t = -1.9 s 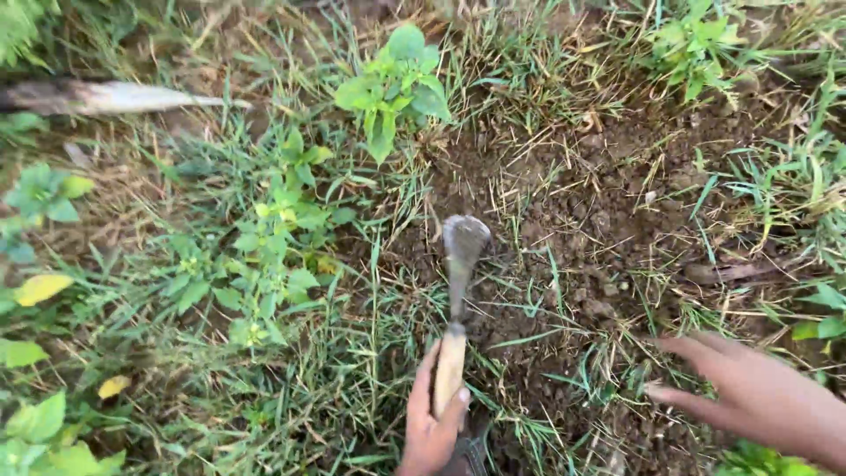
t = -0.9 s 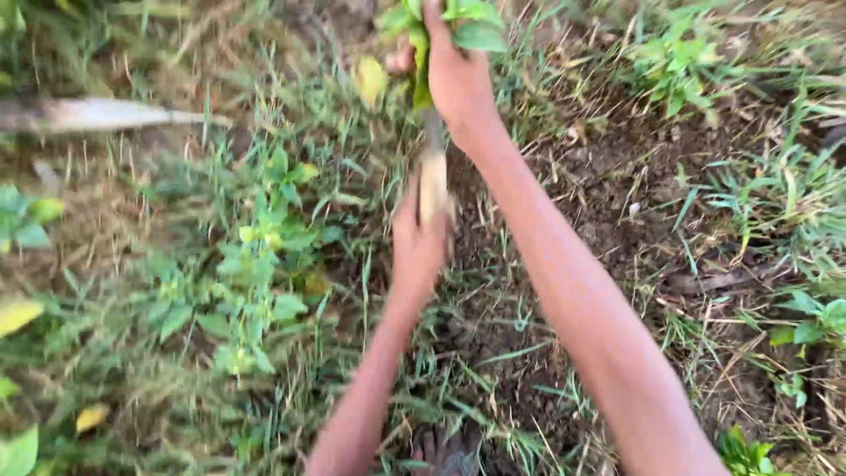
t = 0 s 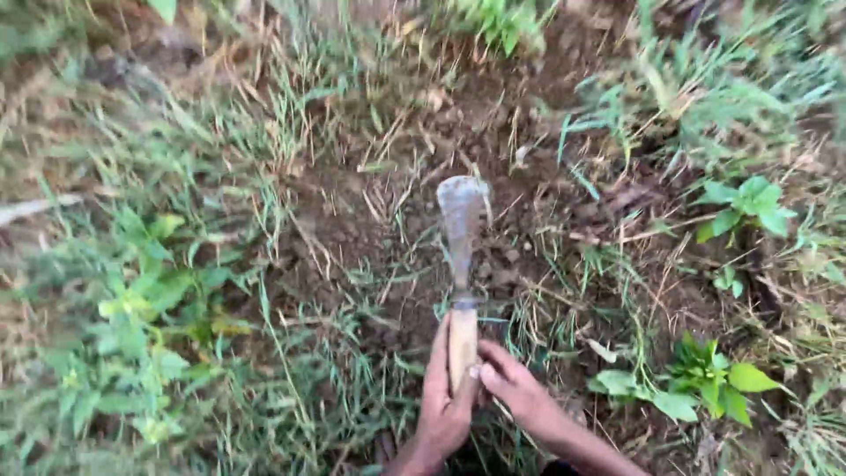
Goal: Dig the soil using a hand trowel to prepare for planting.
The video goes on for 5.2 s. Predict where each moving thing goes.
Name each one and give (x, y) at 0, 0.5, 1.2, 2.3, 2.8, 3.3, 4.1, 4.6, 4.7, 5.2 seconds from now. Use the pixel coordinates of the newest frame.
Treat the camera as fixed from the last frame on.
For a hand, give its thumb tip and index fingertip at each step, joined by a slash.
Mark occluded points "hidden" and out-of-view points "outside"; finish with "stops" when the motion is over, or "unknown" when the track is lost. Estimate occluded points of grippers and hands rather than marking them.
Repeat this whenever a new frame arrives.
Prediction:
hand trowel with wooden handle: (463, 291) (582, 265) (671, 130) (547, 109) (501, 40) (551, 281) (575, 308) (522, 182) (515, 229) (627, 382)
bushy light-green weed: (502, 20) (502, 20) (502, 20) outside (468, 65) (429, 144) (614, 465) stops
clump of long-bladed grass: (671, 108) (671, 108) (682, 65) (529, 372) stops
left hand: (474, 369)/(445, 318) (514, 269)/(503, 237) (570, 122)/(568, 52) (499, 11)/outside unknown
right hand: (486, 372)/(475, 348) (564, 315)/(561, 297) (661, 178)/(654, 173) (570, 166)/(575, 130) (505, 87)/(520, 55) (592, 346)/(586, 310) (605, 372)/(608, 335) (526, 241)/(540, 212) (523, 274)/(531, 241) (643, 454)/(655, 418)

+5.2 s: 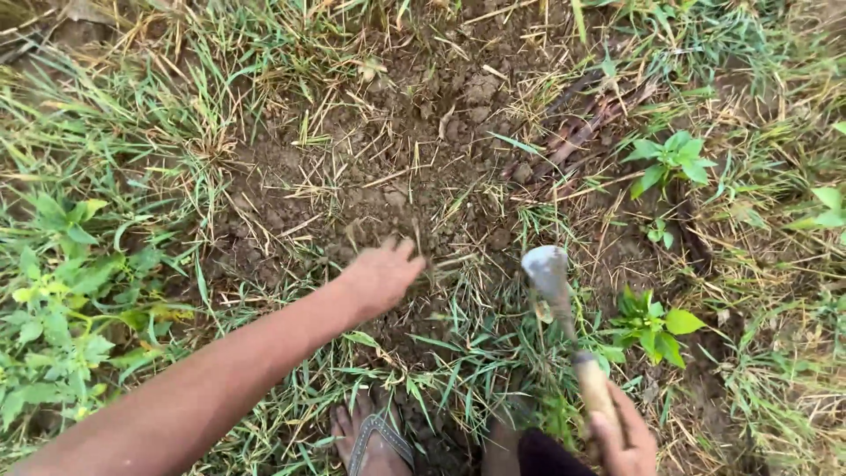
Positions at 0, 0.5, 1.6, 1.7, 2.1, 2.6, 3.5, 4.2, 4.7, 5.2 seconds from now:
hand trowel with wooden handle: (578, 350) (560, 287) (539, 232) (535, 236) (517, 332) (497, 263) (564, 390) (485, 278) (509, 185) (415, 291)
left hand: (397, 290)/(414, 260) (397, 404)/(406, 378) (408, 358)/(415, 319) (431, 360)/(439, 315) (454, 360)/(471, 288) (380, 338)/(390, 274) (370, 376)/(396, 320) (445, 325)/(477, 255) (394, 316)/(392, 281) (418, 265)/(438, 198)
right hand: (593, 416)/(604, 382) (569, 336)/(571, 320) (542, 266)/(548, 241) (534, 292)/(549, 263) (533, 397)/(547, 352) (518, 301)/(522, 270) (581, 430)/(579, 395) (508, 315)/(510, 283) (533, 239)/(533, 218) (447, 319)/(441, 286)

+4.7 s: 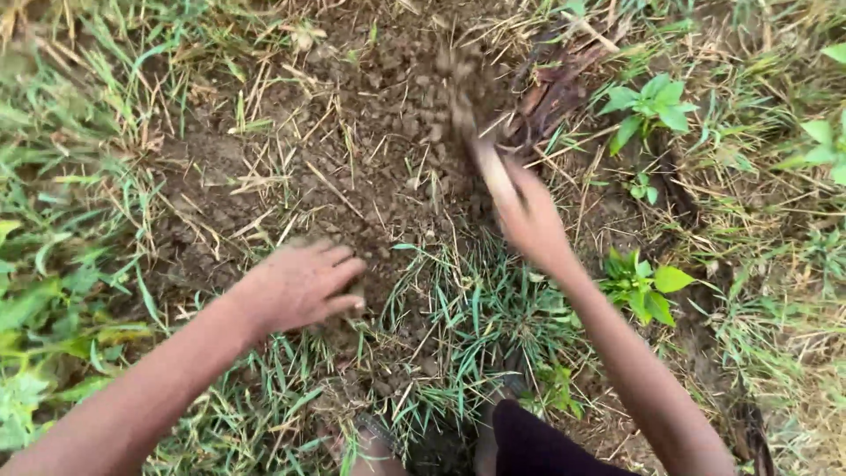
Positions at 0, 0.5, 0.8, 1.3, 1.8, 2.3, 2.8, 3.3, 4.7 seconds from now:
hand trowel with wooden handle: (478, 143) (388, 270) (486, 297) (368, 91) (455, 279) (379, 9) (334, 120) (493, 71) outside
left hand: (366, 300)/(362, 262) (380, 244)/(394, 166) (324, 259)/(307, 236) (331, 227)/(294, 167) (322, 281)/(326, 226) (306, 219)/(310, 145) (232, 135)/(121, 70) (277, 150)/(243, 111) (232, 3)/outside
right hand: (510, 200)/(508, 177) (425, 296)/(416, 261) (514, 345)/(512, 303) (392, 143)/(386, 102) (481, 329)/(483, 288) (394, 44)/(397, 44) (359, 157)/(390, 153) (488, 133)/(518, 119) (464, 41)/(489, 11)

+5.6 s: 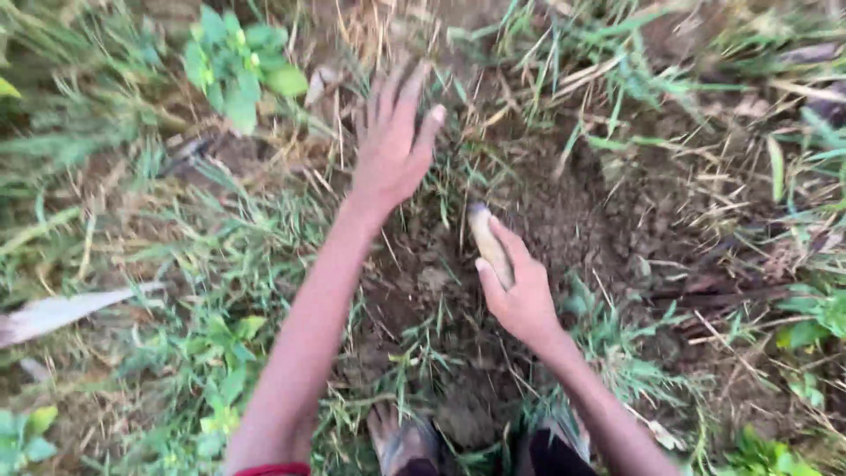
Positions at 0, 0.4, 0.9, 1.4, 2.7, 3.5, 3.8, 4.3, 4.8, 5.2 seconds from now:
hand trowel with wooden handle: (477, 210) (496, 199) (496, 258) (555, 191) (573, 325) (518, 301) (596, 324) (479, 209) (557, 315) (425, 192)
left hand: (440, 118)/(425, 68) (464, 162)/(423, 84) (515, 271)/(493, 206) (413, 227)/(372, 178) (391, 210)/(378, 184) (472, 241)/(455, 173) (417, 223)/(404, 191) (384, 144)/(347, 102) (292, 169)/(267, 134) (378, 176)/(315, 131)
right hand: (485, 260)/(499, 220) (501, 250)/(514, 238) (508, 300)/(527, 271) (561, 238)/(575, 203) (584, 388)/(594, 335) (543, 351)/(546, 309) (614, 383)/(623, 328) (502, 260)/(506, 210) (584, 359)/(582, 317) (446, 244)/(446, 204)

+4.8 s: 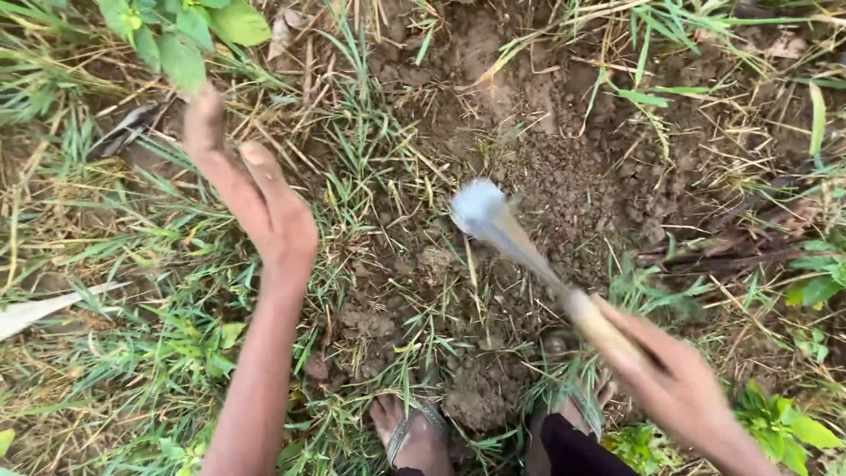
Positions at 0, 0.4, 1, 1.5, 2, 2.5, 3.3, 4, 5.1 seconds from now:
hand trowel with wooden handle: (564, 294) (414, 164) (641, 281) (621, 67) (601, 176) (584, 267) (437, 174) (568, 111) (568, 66)
left hand: (248, 145)/(211, 100) (359, 149)/(273, 94) (346, 285)/(375, 221) (500, 221)/(529, 150) (622, 263)/(705, 214) (374, 160)/(374, 93) (550, 124)/(568, 17) (439, 143)/(444, 79) (460, 192)/(458, 144)
right hand: (597, 340)/(592, 295) (440, 223)/(438, 177) (641, 352)/(661, 306) (592, 136)/(632, 94) (576, 207)/(597, 164) (600, 333)/(611, 285) (468, 214)/(465, 162) (566, 159)/(585, 115) (535, 96)/(545, 95)

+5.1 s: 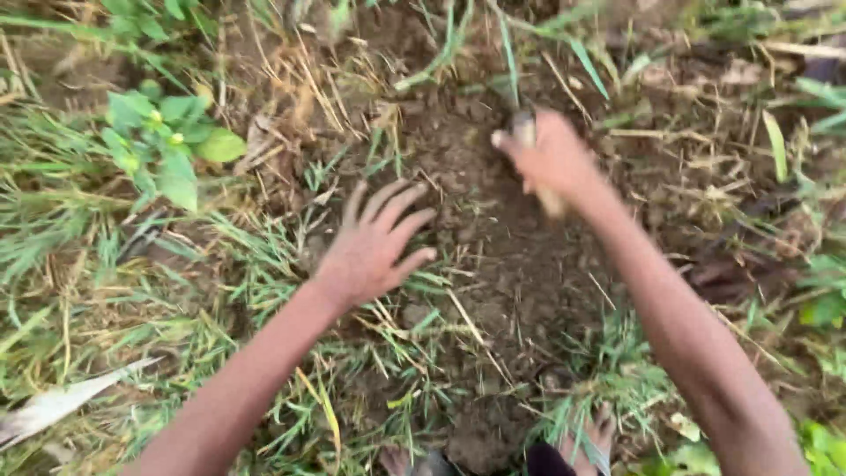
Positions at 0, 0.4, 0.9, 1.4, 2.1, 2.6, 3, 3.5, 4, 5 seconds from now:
hand trowel with wooden handle: (522, 119) (509, 215) (633, 194) (471, 28) (553, 146) (440, 13) (505, 125) outside (362, 131) outside
left hand: (430, 254)/(425, 208) (465, 350)/(474, 291) (334, 300)/(296, 249) (393, 114)/(336, 48) (348, 228)/(291, 182) (358, 240)/(310, 187) (359, 257)/(306, 201) (364, 263)/(310, 208) (363, 259)/(308, 212) (361, 262)/(315, 216)
right hand: (494, 152)/(507, 145) (500, 255)/(514, 214) (682, 276)/(683, 215) (485, 77)/(501, 35) (581, 209)/(580, 171) (467, 69)/(462, 36) (526, 188)/(546, 133) (392, 54)/(407, 5) (421, 186)/(412, 146) outside

